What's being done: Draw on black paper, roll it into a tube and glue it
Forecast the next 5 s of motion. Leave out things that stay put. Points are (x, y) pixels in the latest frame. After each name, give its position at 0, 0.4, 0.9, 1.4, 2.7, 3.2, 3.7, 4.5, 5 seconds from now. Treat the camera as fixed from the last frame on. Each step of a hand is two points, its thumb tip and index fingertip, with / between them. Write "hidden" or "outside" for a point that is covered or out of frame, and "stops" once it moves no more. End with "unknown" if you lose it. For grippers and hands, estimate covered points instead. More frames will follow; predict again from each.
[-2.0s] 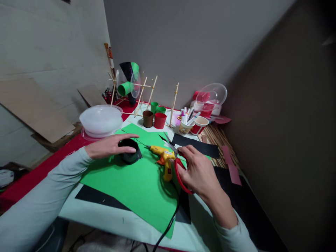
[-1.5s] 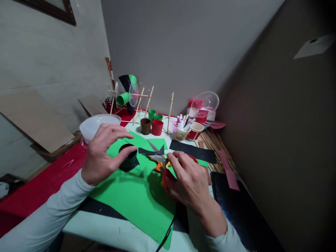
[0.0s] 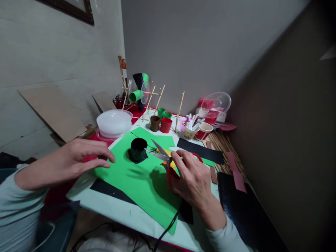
black paper tube with blue drawings: (139, 150) (139, 150) (139, 150) (139, 150) (139, 150) (139, 150) (139, 150) (141, 145) (166, 144)
red-handled scissors: (171, 162) (173, 158) (173, 159) (172, 159) (183, 160) (192, 180) (190, 180) (181, 147) (190, 145)
left hand: (112, 163)/(112, 163) (159, 149)/(153, 145) (155, 148)/(153, 152) (153, 150)/(152, 155) unknown
right hand: (174, 164)/(170, 154) (173, 163)/(172, 150) (175, 164)/(172, 152) (174, 164)/(171, 152) (182, 163)/(185, 161) (191, 186)/(194, 178) (191, 185)/(192, 177) (174, 148)/(174, 146) (178, 146)/(183, 142)

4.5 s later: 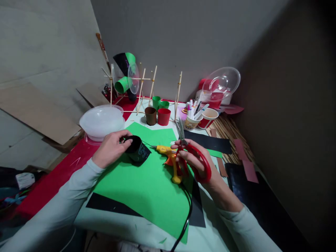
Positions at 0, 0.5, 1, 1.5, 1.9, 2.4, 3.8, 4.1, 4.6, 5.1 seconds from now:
black paper tube with blue drawings: (136, 150) (162, 151) (169, 151) (150, 135) (151, 138) (157, 142) (150, 142) (148, 142) (146, 142) (134, 137)
red-handled scissors: (185, 147) (197, 146) (204, 146) (193, 157) (185, 161) (186, 160) (183, 164) (183, 165) (181, 165) (182, 161)
left hand: (136, 140)/(134, 140) (153, 138)/(154, 138) (166, 150)/(164, 129) (142, 130)/(143, 120) (149, 135)/(144, 120) (156, 141)/(150, 121) (140, 131)/(144, 118) (140, 128)/(143, 119) (140, 127)/(143, 117) (124, 120)/(133, 112)
right hand: (178, 150)/(177, 145) (182, 149)/(188, 142) (190, 145)/(195, 139) (176, 152)/(180, 148) (168, 160)/(175, 156) (172, 156)/(177, 156) (173, 159)/(175, 165) (174, 159)/(178, 168) (171, 162)/(180, 171) (164, 166)/(178, 164)

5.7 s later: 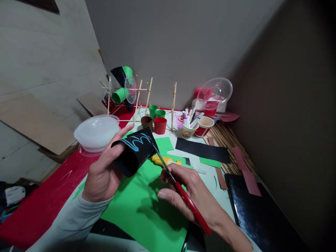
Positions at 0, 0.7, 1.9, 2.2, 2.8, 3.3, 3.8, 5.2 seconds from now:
black paper tube with blue drawings: (134, 150) (142, 165) (143, 170) (140, 170) (137, 171) (132, 172) (126, 175) (130, 182)
left hand: (125, 136)/(131, 125) (136, 150)/(141, 130) (141, 156)/(144, 131) (141, 158)/(145, 131) (145, 166)/(145, 134) (136, 163)/(143, 132) (130, 169)/(143, 137) (136, 177)/(149, 144)
right hand: (154, 190)/(166, 188) (154, 187)/(165, 177) (165, 176)/(172, 185) (165, 176)/(174, 188) (158, 182)/(171, 186) (164, 180)/(174, 191) (154, 195)/(172, 194) (159, 190)/(176, 196)

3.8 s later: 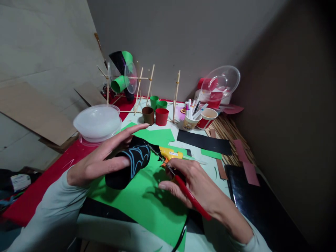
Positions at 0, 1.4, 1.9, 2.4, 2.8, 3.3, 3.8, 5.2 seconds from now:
black paper tube with blue drawings: (129, 164) (133, 170) (116, 169) (128, 165) (129, 162) (129, 162) (144, 165) (153, 156)
red-handled scissors: (175, 176) (178, 178) (180, 176) (181, 168) (178, 169) (180, 166) (186, 161) (211, 150)
curved black paper scrap: hidden hidden (151, 151) (149, 172) stops
left hand: (133, 157)/(145, 126) (139, 165)/(152, 133) (127, 166)/(144, 140) (133, 171)/(142, 140) (128, 159)/(130, 146) (131, 151)/(128, 151) (144, 150)/(141, 150) (143, 146)/(158, 131)
right hand: (156, 183)/(174, 183) (161, 179)/(178, 185) (164, 180)/(181, 187) (165, 172)/(175, 178) (161, 171)/(173, 178) (165, 165)/(177, 174) (168, 161)/(174, 164) (190, 147)/(194, 148)

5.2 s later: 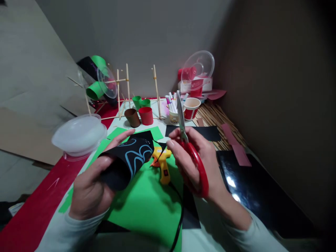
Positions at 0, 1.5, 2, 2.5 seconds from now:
black paper tube with blue drawings: (128, 160) hidden hidden (120, 163)
red-handled scissors: (186, 141) (162, 167) (164, 167) (165, 168)
right hand: (164, 142)/(170, 143) (145, 170)/(153, 170) (147, 167)/(156, 169) (152, 163)/(161, 173)

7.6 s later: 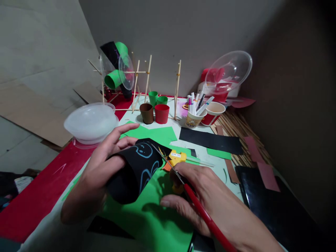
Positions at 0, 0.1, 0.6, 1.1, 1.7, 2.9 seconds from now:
black paper tube with blue drawings: (136, 169) (137, 173) (137, 175) (132, 178) (130, 190) (130, 180)
red-handled scissors: (185, 185) (185, 184) (185, 184) (186, 187) (186, 189) (198, 177)
left hand: (136, 150)/(139, 126) (140, 152)/(142, 128) (144, 151)/(143, 128) (144, 161)/(142, 126) (137, 180)/(149, 130) (137, 154)/(145, 128)
right hand: (156, 200)/(181, 196) (157, 198)/(182, 195) (162, 185)/(182, 195) (167, 180)/(189, 199) (165, 191)/(188, 199) (171, 177)/(187, 189)

